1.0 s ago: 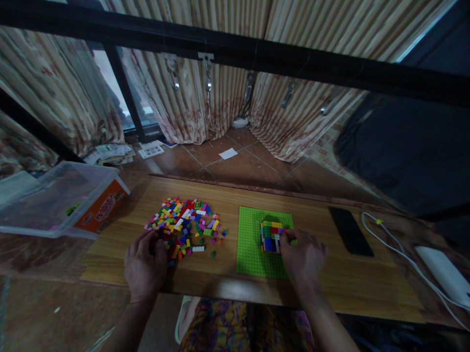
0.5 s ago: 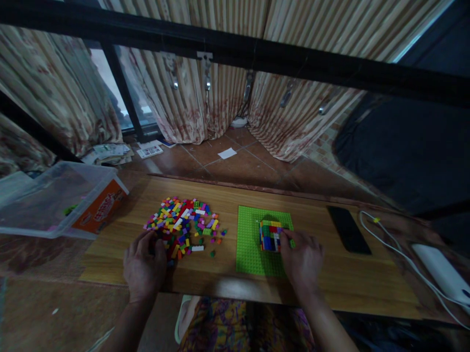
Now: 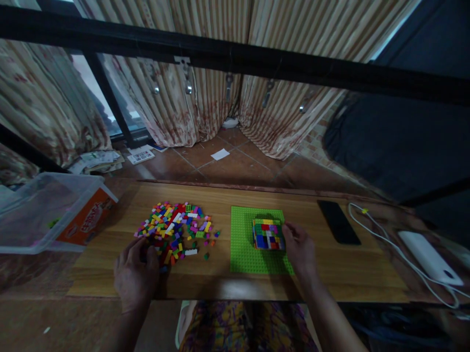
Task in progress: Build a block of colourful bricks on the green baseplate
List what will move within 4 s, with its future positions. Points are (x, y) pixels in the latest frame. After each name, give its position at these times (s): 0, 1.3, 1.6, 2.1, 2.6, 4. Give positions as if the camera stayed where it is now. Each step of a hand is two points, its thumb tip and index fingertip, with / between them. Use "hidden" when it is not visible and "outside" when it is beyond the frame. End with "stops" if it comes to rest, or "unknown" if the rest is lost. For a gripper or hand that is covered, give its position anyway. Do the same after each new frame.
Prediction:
left hand: (152, 246)/(147, 240) (151, 245)/(148, 240) (151, 246)/(148, 240) (151, 245)/(148, 240) (148, 244)/(148, 240) (211, 232)/(214, 227)
right hand: (284, 226)/(282, 224) (282, 224)/(275, 230) (278, 223)/(274, 226) (277, 223)/(276, 225) (298, 232)/(286, 229) (300, 250)/(296, 243)

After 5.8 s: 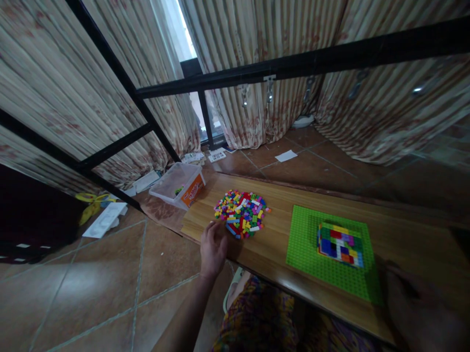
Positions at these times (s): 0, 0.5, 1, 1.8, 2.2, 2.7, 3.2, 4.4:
small white brick: hidden (211, 223) (241, 229) (313, 244) (344, 235) hidden hidden hidden
left hand: (222, 236)/(219, 224) (215, 231)/(212, 220) (215, 227)/(217, 228) (315, 248)/(318, 249) (343, 237)/(349, 239) (351, 237)/(356, 242) (351, 238)/(354, 243) (348, 242)/(354, 242)

